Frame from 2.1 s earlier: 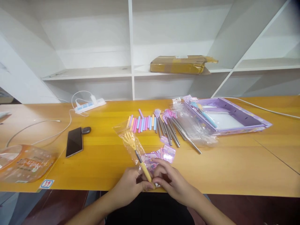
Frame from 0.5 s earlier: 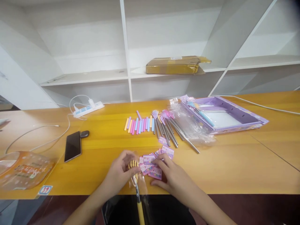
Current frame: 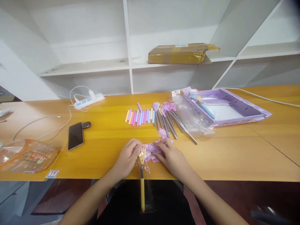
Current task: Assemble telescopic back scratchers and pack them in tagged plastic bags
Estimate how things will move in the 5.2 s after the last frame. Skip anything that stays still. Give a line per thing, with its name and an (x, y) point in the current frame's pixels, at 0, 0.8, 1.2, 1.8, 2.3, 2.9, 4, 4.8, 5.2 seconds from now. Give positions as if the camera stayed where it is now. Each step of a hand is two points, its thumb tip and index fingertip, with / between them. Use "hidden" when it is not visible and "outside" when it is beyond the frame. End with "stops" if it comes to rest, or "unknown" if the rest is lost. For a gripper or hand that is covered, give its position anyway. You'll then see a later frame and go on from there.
yellow back scratcher in clear plastic bag: (142, 177) (134, 181) (140, 180) (142, 177) (145, 173) (144, 171) (147, 171) stops
pink and purple paper tag: (151, 149) (144, 161) (139, 144) (151, 132) (150, 133) (152, 132) (151, 132) (149, 133) (149, 134)
left hand: (141, 144)/(143, 150) (131, 140)/(130, 155) (138, 148)/(143, 150) (143, 152)/(144, 136) (144, 156)/(150, 142) (145, 158)/(145, 136) (146, 162)/(143, 135) (144, 163)/(148, 146) (146, 165)/(151, 145)
right hand: (153, 152)/(153, 145) (153, 162)/(149, 165) (145, 143)/(145, 143) (152, 133)/(151, 134) (154, 135)/(151, 136) (156, 135)/(153, 134) (156, 134)/(150, 124) (155, 134)/(152, 130) (156, 135)/(153, 131)

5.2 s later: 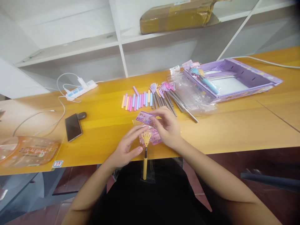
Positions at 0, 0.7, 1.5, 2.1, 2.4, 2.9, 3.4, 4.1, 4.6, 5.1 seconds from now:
pink and purple paper tag: (144, 118) (143, 121) (142, 120) (143, 121) (144, 123) (144, 122) (143, 123) stops
left hand: (144, 149)/(148, 129) (146, 150)/(149, 128) (147, 150)/(151, 128) (145, 148)/(148, 127) (146, 148)/(148, 127) (139, 145)/(134, 120) (138, 146)/(137, 119) stops
right hand: (152, 118)/(149, 114) (150, 119)/(149, 118) (150, 118)/(149, 117) (150, 118)/(149, 117) (153, 120)/(147, 121) (151, 120)/(151, 120) (152, 121)/(150, 122) (150, 126)/(141, 120) (148, 130)/(138, 123) (152, 127)/(143, 120)

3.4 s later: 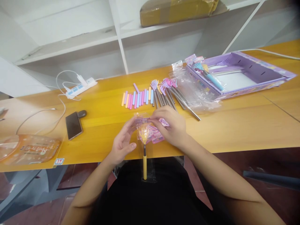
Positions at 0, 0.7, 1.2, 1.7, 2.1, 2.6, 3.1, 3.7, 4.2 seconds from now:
yellow back scratcher in clear plastic bag: (145, 152) (145, 153) (145, 153) (144, 152) (145, 153) (144, 153) (142, 155) (139, 157) (140, 157)
pink and purple paper tag: (142, 121) (142, 121) (142, 124) (142, 124) (143, 122) (141, 123) (138, 124) (132, 126) (133, 126)
left hand: (138, 145)/(136, 118) (137, 147)/(136, 118) (137, 148)/(136, 117) (136, 145)/(135, 117) (140, 141)/(146, 131) (137, 139)/(137, 132) (131, 130)/(132, 127) (130, 128)/(125, 130) (132, 129)/(123, 132)
right hand: (152, 119)/(149, 120) (149, 124)/(140, 118) (147, 128)/(137, 122) (151, 126)/(142, 119) (154, 124)/(142, 120) (152, 130)/(144, 131) (149, 137)/(138, 138) (146, 148)/(133, 147) (144, 147)/(132, 145)

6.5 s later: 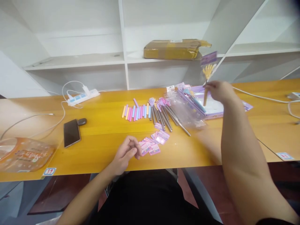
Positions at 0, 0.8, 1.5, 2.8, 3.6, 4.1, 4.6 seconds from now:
yellow back scratcher in clear plastic bag: (192, 106) (199, 102) stops
yellow handle grip: (124, 112) (124, 112) (124, 112) (119, 108) (132, 120) stops
left hand: (136, 148)/(137, 147) (117, 106)/(118, 104) (123, 112)/(121, 111) (119, 109)/(119, 109) (135, 120)/(133, 121) (135, 121)/(133, 122) (135, 121)/(138, 117)

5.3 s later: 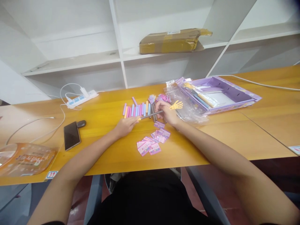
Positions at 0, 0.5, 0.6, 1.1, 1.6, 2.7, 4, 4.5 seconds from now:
telescopic metal rod with yellow claw: (160, 112) (159, 114) (159, 115) (157, 117) (157, 113) (157, 114) (157, 115) (155, 121)
left hand: (137, 122)/(140, 118) (139, 124)/(142, 120) (140, 124)/(143, 120) (141, 125)/(144, 121) (142, 122)/(142, 123) (140, 121)/(137, 127) (142, 122)/(140, 125) (141, 124)/(142, 124)
right hand: (157, 107)/(157, 110) (154, 110)/(155, 114) (154, 111)/(154, 115) (151, 114)/(152, 118) (158, 103)/(155, 111) (165, 100)/(157, 113) (166, 96)/(166, 102) (154, 109)/(156, 112)

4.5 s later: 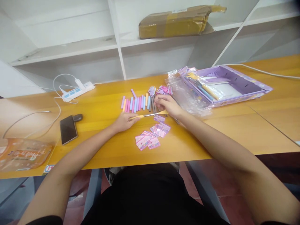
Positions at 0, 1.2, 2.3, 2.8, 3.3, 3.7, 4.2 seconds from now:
yellow handle grip: (136, 117) (135, 114) (79, 160) (84, 164) (92, 155) (124, 147) (129, 147)
telescopic metal rod with yellow claw: (154, 114) (153, 111) (163, 152) (169, 155) (171, 147) (150, 142) (148, 144)
left hand: (140, 118)/(140, 118) (140, 114)/(137, 120) (87, 153)/(88, 153) (92, 164)/(93, 157) (91, 156)/(95, 153) (123, 150)/(124, 147) (132, 148)/(132, 145)
right hand: (153, 101)/(156, 105) (154, 96)/(156, 100) (242, 147)/(228, 144) unknown

